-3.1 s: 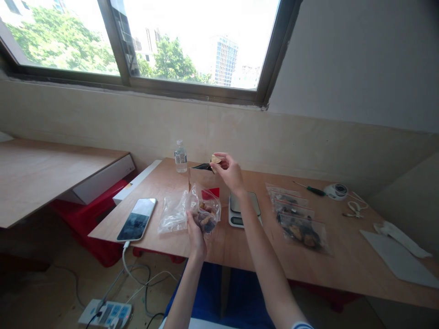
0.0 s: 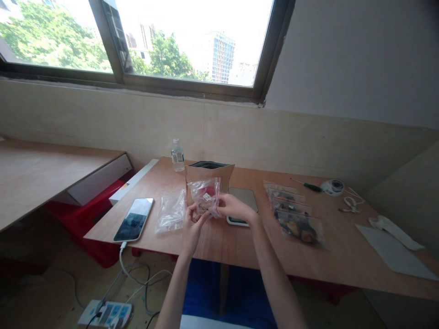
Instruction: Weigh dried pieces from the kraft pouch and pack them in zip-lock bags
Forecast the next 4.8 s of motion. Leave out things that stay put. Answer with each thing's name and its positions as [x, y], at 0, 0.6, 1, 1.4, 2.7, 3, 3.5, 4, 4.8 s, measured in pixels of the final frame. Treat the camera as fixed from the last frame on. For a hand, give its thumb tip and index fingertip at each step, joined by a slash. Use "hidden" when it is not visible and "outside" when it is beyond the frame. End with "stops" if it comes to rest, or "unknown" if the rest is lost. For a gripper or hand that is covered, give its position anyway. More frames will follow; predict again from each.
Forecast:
clear zip-lock bag: [205, 198] [206, 195] [204, 194] [206, 197] [167, 195] [166, 195] [201, 191] [192, 207] [170, 210]
handful of dark dried pieces: [204, 207] [207, 202] [204, 201] [206, 202] [208, 157] hidden hidden hidden hidden
left hand: [208, 212]/[202, 204] [200, 208]/[202, 198] [194, 207]/[197, 199] [198, 208]/[199, 202] [163, 209]/[158, 213] [162, 209]/[157, 212] [188, 208]/[182, 205] [186, 205]/[189, 201] [162, 201]/[160, 201]
right hand: [210, 209]/[207, 209] [207, 206]/[199, 198] [207, 202]/[202, 195] [201, 201]/[196, 195] [206, 159]/[203, 148] [206, 164]/[202, 152] [210, 168]/[204, 175] [197, 196]/[197, 190] [306, 217]/[306, 213]

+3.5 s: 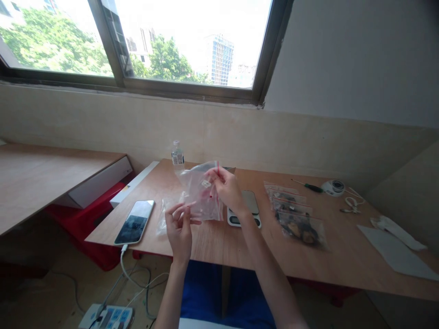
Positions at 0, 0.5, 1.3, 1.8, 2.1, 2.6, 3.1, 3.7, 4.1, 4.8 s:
clear zip-lock bag: [201, 193] [193, 209] [170, 212] stops
clear zip-lock bag: [301, 229] [301, 229] [300, 228] [305, 232] [291, 216] [223, 213] [222, 215] [252, 212] [233, 212] [218, 211]
left hand: [189, 210]/[183, 207] [186, 207]/[189, 203] [163, 203]/[160, 203] [179, 213]/[184, 206] [194, 206]/[198, 205] [227, 213]/[232, 219] [228, 216]/[232, 227] [228, 219]/[235, 238] [220, 215]/[226, 206] [207, 213]/[213, 198]
right hand: [210, 170]/[204, 177] [198, 198]/[198, 192] [307, 218]/[307, 214] [313, 224]/[313, 227] [298, 216]/[298, 221] [236, 220]/[227, 219] [235, 221]/[231, 225] [282, 206]/[280, 210] [258, 209]/[260, 205] [219, 220]/[210, 204]

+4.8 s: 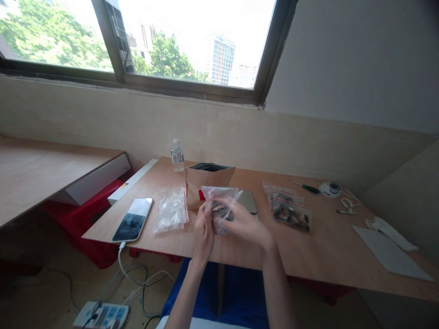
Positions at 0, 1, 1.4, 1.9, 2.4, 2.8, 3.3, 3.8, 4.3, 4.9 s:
clear zip-lock bag: [219, 209] [206, 206] [201, 205] [196, 203] [205, 196] [208, 191] [208, 189] [184, 186] [184, 185] [196, 187]
brown dried slices: hidden [223, 193] [234, 168] [214, 164] hidden hidden hidden hidden hidden hidden
brown dried slices: hidden hidden hidden hidden hidden [213, 198] [213, 197] [217, 160] [209, 165] hidden
right hand: [218, 219]/[210, 202] [218, 197]/[218, 190] [228, 171]/[231, 164] [208, 166]/[207, 161] [219, 174]/[212, 174] [213, 203]/[208, 197] [213, 203]/[210, 200] [214, 162]/[217, 160] [209, 166]/[206, 161] [201, 194]/[199, 191]

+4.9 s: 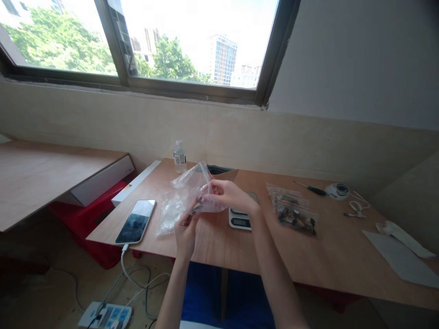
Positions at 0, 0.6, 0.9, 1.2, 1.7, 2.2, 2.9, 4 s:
clear zip-lock bag: [199, 189] [200, 190] [188, 190] [188, 191] [192, 191] [197, 192] [193, 192] [197, 201]
small tan dried piece: hidden [203, 196] [209, 173] hidden hidden hidden hidden hidden
small dark dried piece: hidden hidden [185, 200] [186, 200] [191, 201] [195, 202] hidden hidden
left hand: [200, 212]/[197, 199] [197, 211]/[199, 206] [187, 207]/[189, 204] [187, 208]/[192, 211] [192, 208]/[194, 218] [195, 210]/[198, 216] [192, 209]/[192, 198] [191, 223]/[189, 236]
right hand: [204, 197]/[201, 194] [200, 201]/[203, 200] [215, 172]/[217, 175] [214, 166]/[214, 166] [200, 192]/[199, 189] [199, 201]/[195, 197] [216, 171]/[213, 165] [248, 191]/[242, 188]

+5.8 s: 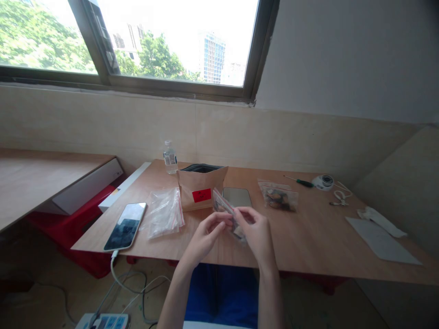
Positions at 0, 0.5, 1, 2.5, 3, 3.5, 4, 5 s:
clear zip-lock bag: [231, 218] [221, 221] [221, 223] [218, 217] [252, 213] [222, 212] [219, 213] hidden
left hand: [227, 222]/[232, 219] [222, 213]/[223, 223] [222, 216]/[220, 227] [226, 216]/[225, 231] [220, 214]/[229, 223] [208, 212]/[210, 200] [206, 210]/[211, 199] unknown
right hand: [235, 210]/[232, 211] [223, 215]/[220, 220] [223, 217]/[221, 223] [228, 212]/[227, 214] [277, 204]/[275, 206] [249, 206]/[250, 202] [217, 212]/[212, 200] [222, 176]/[222, 174]

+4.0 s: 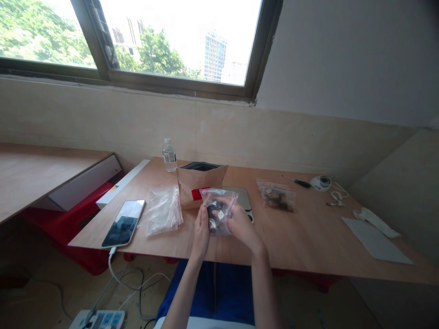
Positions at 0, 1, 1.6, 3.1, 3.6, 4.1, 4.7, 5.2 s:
clear zip-lock bag: [219, 211] hidden [198, 203] [199, 198] [200, 193] [180, 191] [181, 192] [187, 190]
dark dried slices: hidden [219, 177] [201, 163] hidden hidden hidden hidden hidden
handful of dark dried pieces: hidden hidden hidden [205, 196] [207, 189] [208, 155] [202, 166] hidden
right hand: [217, 210]/[212, 198] [222, 174]/[222, 172] [199, 165]/[196, 159] [199, 205]/[195, 198] [208, 191]/[199, 188] [208, 155]/[202, 149] [201, 166]/[192, 160] [206, 177]/[198, 181]

